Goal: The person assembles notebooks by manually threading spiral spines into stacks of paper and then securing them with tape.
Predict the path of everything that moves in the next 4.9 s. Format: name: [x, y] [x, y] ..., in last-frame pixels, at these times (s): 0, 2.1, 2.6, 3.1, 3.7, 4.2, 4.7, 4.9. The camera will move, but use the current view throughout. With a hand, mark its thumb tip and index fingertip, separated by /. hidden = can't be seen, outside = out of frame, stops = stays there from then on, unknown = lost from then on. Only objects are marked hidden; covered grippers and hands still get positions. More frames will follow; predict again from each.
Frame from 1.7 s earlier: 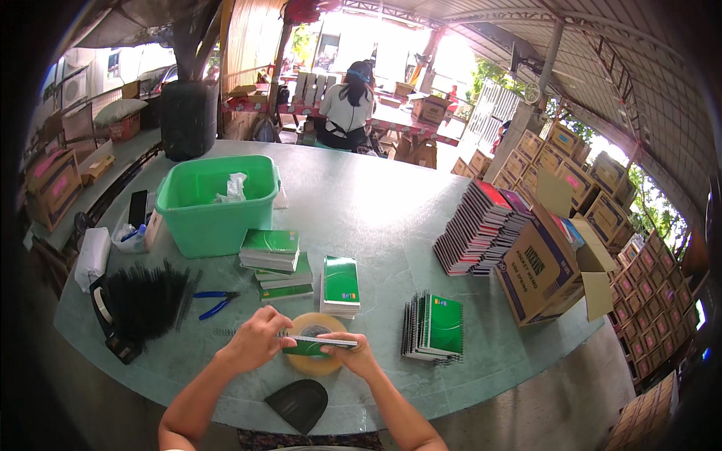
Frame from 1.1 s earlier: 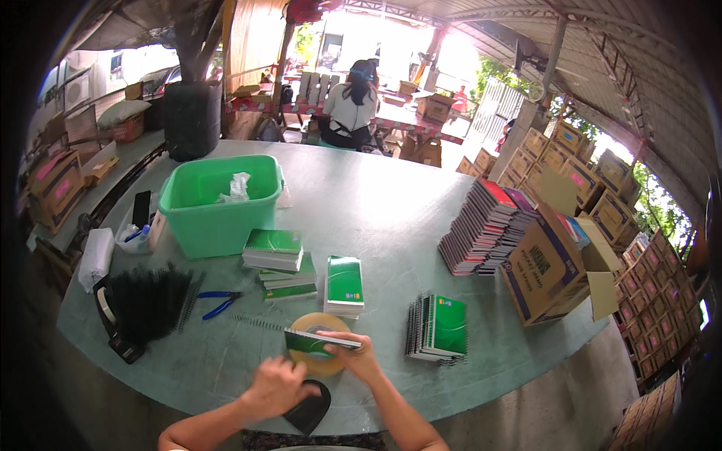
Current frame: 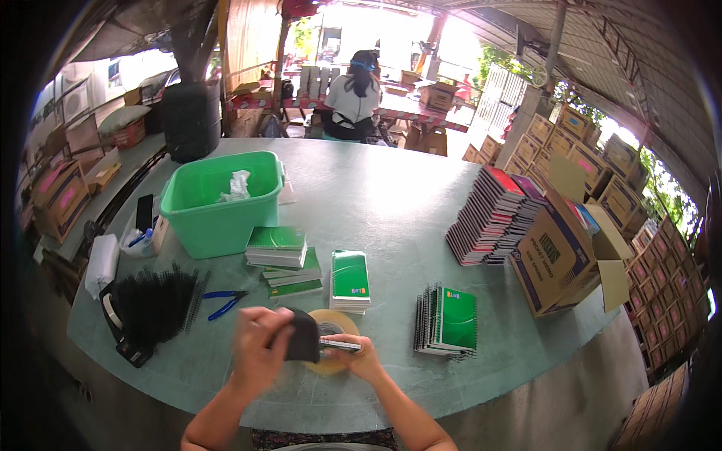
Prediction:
green notebook: [327, 346] [309, 343] [306, 342] [468, 296] [459, 312] stops
black spiral coil: hidden [296, 334] [296, 331] [461, 293] [442, 312] stops
black rubber pad: [299, 335] [310, 400] stops
left hand: [301, 338]/[304, 325] [352, 356]/[355, 346] [348, 358]/[354, 347] [336, 356]/[338, 340] [304, 350]/[301, 344] [276, 340]/[274, 337] stops
right hand: [327, 350]/[323, 338] [348, 353]/[343, 344] [347, 353]/[343, 340] [477, 328]/[475, 310] [437, 339]/[441, 326] [346, 304]/[331, 291] [353, 294]/[338, 282] [359, 286]/[351, 270]

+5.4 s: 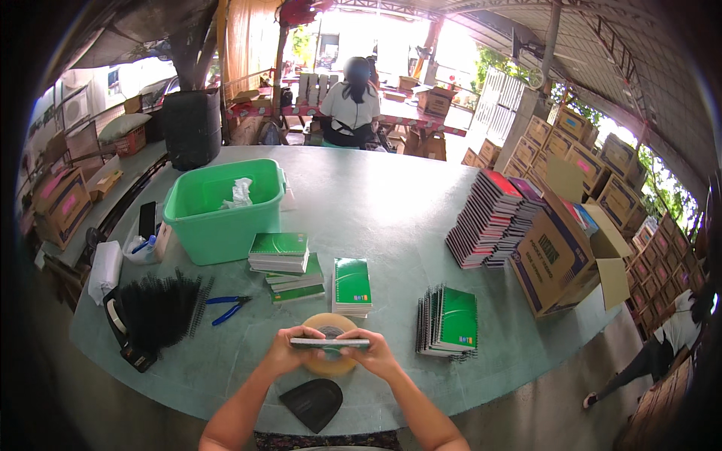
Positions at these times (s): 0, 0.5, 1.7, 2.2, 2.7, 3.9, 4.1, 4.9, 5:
black rubber pad: [314, 404] [314, 404] [314, 404] [314, 404] [314, 404] [314, 404] [314, 404] [321, 410] [310, 369]
black spiral coil: hidden hidden hidden hidden hidden [268, 345] [264, 344] [273, 334] [272, 326]
left hand: [324, 354]/[322, 340] [309, 360]/[306, 348] [186, 321]/[183, 317] [176, 304]/[172, 302] [286, 364]/[288, 342] [296, 359]/[289, 347] [300, 346]/[291, 333] [320, 401]/[322, 386] [301, 366]/[303, 347]

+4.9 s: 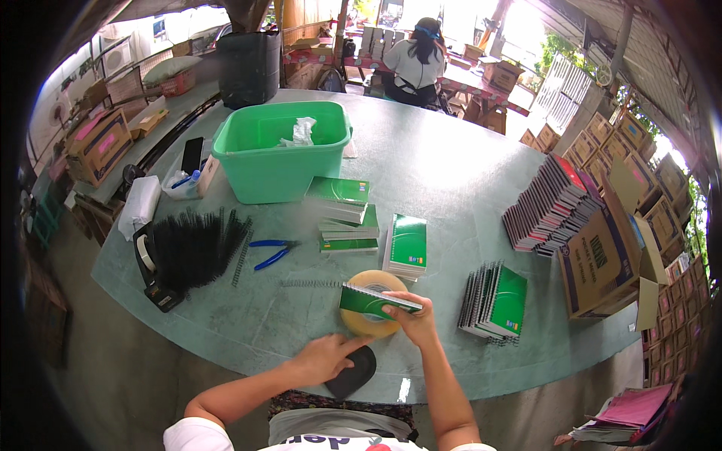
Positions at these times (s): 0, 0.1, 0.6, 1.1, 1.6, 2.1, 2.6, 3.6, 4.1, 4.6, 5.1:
black rubber pad: [353, 372] [355, 328] [351, 328] [348, 351] [345, 372] [345, 372] [345, 372] [345, 372] [355, 374] [361, 309] [379, 322]
green notebook: [378, 302] [383, 302] [380, 306] [378, 305] [377, 310] [392, 309] [383, 309] [380, 306] [378, 303] [390, 307] [396, 310]
black spiral coil: [318, 284] [319, 276] [324, 288] [317, 288] [320, 290] [312, 288] [323, 294] [326, 288] [324, 277] [333, 284] [342, 291]
left hand: [355, 362]/[360, 347] [345, 323]/[353, 303] [342, 309]/[353, 297] [388, 383]/[398, 368] outside [390, 333]/[402, 318] [360, 311]/[361, 297] [362, 298]/[353, 291] [370, 370]/[371, 353] [349, 300]/[355, 286] [369, 304]/[377, 289]

